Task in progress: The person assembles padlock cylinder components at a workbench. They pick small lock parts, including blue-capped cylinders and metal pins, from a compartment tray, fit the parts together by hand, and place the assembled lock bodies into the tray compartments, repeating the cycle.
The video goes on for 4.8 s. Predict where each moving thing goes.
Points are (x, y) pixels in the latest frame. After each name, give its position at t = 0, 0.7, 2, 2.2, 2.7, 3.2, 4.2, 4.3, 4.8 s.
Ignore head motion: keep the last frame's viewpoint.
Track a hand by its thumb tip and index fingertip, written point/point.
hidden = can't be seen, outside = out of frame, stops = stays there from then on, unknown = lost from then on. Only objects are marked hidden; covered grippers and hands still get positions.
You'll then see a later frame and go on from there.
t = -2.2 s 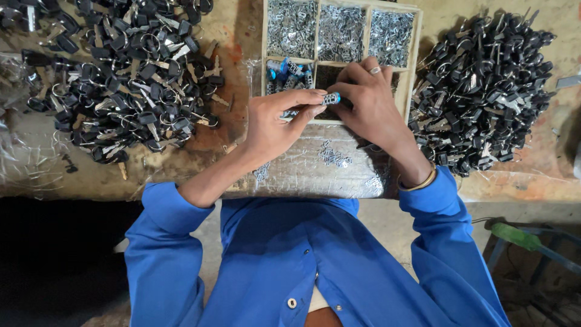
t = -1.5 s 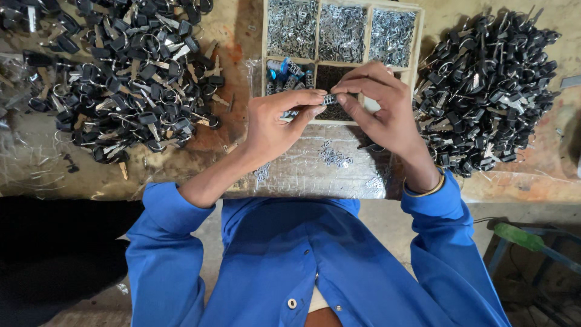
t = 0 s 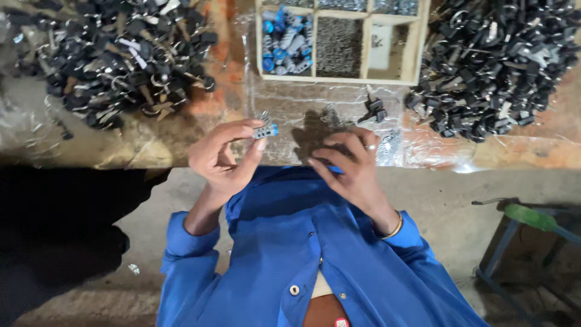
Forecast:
blue-capped lock cylinder: (266, 132) (259, 161) (309, 160) stops
left hand: (259, 138)/(248, 127) (256, 169)/(249, 159) (304, 171)/(302, 161) stops
right hand: (312, 162)/(318, 152) (282, 178)/(281, 145) (315, 167)/(321, 159) (324, 170)/(324, 159) (359, 170)/(361, 167) (323, 170)/(325, 165) (325, 171)/(335, 147) (328, 172)/(333, 157) (317, 170)/(320, 163)

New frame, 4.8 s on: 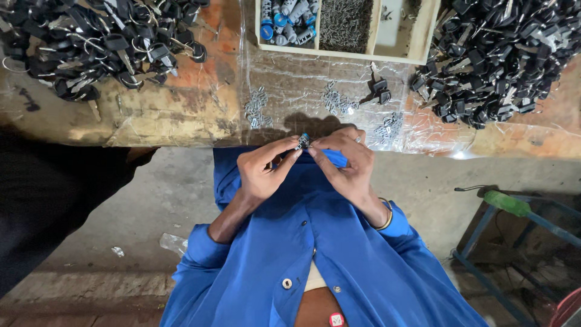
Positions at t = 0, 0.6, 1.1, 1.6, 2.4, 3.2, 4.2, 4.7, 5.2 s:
blue-capped lock cylinder: (303, 142) (302, 141) (301, 141) (302, 141) (260, 140) (307, 143) (310, 145) (313, 146) (319, 160)
left hand: (297, 152)/(294, 140) (296, 151)/(294, 140) (297, 152)/(292, 141) (298, 152)/(294, 139) (258, 151)/(251, 139) (299, 157)/(299, 145) (305, 155)/(301, 143) (304, 157)/(306, 149) (318, 165)/(322, 154)
right hand: (314, 151)/(318, 144) (332, 139)/(333, 122) (321, 155)/(339, 122) (313, 156)/(312, 149) (289, 157)/(286, 149) (310, 157)/(315, 151) (336, 164)/(338, 158) (314, 157)/(323, 147) (368, 116)/(381, 100)

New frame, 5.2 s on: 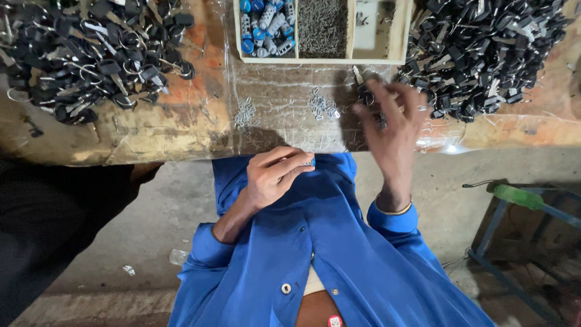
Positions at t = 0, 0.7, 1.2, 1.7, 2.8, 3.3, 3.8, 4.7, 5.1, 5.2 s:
blue-capped lock cylinder: (309, 163) (298, 150) (329, 158) hidden hidden hidden hidden hidden hidden hidden
black-headed keys on a ring: (366, 93) (338, 150) (351, 155) hidden hidden hidden hidden hidden hidden hidden
blue-capped lock cylinder: hidden hidden hidden hidden hidden (288, 20) (309, 22) (306, 4) stops
black-headed keys on a ring: hidden hidden hidden hidden (408, 87) (371, 72) hidden hidden (359, 63) (359, 63)
left hand: (309, 167)/(310, 156) (297, 152)/(298, 145) (312, 164)/(307, 150) (317, 160)/(312, 147) (286, 31)/(280, 2) (296, 32)/(294, 16) (303, 33)/(307, 12) (299, 18)/outside stops
right hand: (354, 116)/(364, 100) (336, 155)/(341, 141) (355, 157)/(350, 145) outside (423, 77)/(427, 80) (367, 95)/(360, 79) (336, 40)/(338, 24) (318, 23)/(321, 7) (324, 2)/outside outside

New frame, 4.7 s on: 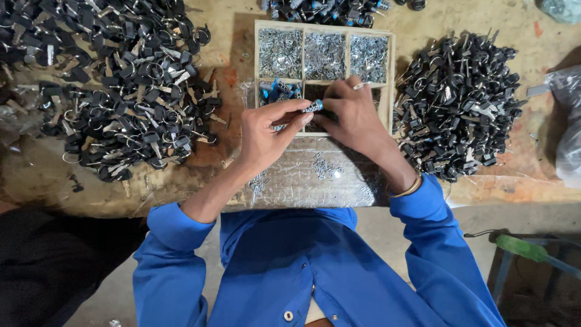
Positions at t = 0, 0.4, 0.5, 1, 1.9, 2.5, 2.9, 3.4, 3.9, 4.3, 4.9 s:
right hand: (321, 115)/(324, 106) (326, 103)/(330, 96) (326, 101)/(331, 95) (324, 109)/(323, 100) (326, 100)/(329, 95) (317, 111)/(315, 103) (318, 113)/(315, 106) (316, 109)/(318, 103) (317, 111)/(318, 107) (318, 113)/(319, 109) (322, 110)/(319, 105)

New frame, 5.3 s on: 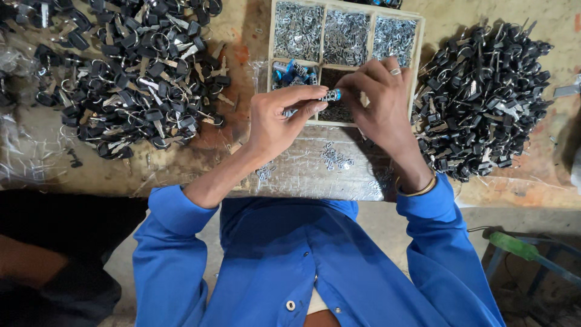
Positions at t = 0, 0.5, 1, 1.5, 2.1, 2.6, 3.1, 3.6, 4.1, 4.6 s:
right hand: (344, 92)/(343, 87) (342, 87)/(347, 82) (335, 100)/(334, 90) (340, 105)/(330, 93) (341, 86)/(351, 85) (338, 95)/(335, 90) (337, 98)/(334, 91) (337, 103)/(330, 92) (341, 99)/(337, 90) (347, 105)/(329, 88)

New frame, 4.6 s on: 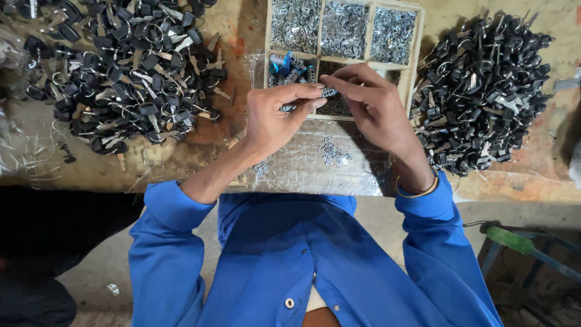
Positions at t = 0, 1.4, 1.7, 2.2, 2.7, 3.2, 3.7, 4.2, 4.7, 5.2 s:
blue-capped lock cylinder: (328, 92) (328, 89) (328, 89) (326, 92) (326, 93) (327, 113) (303, 194) (296, 198) (297, 194) (300, 193)
black-headed keys on a ring: (367, 137) (367, 137) (367, 137) (367, 137) (367, 137) (377, 144) (368, 142) stops
left hand: (319, 101)/(317, 89) (317, 98)/(317, 87) (318, 98)/(318, 88) (318, 101)/(318, 91) (316, 102)/(315, 92) (315, 122)/(314, 112) (297, 201)/(292, 191) stops
right hand: (345, 98)/(327, 80) (332, 96)/(335, 84) (342, 80)/(349, 77) (337, 94)/(332, 84) (373, 130)/(383, 122) (376, 153)/(375, 140) (372, 172)/(384, 169) (320, 204)/(329, 177) (325, 200)/(326, 196) (308, 199)/(316, 187)

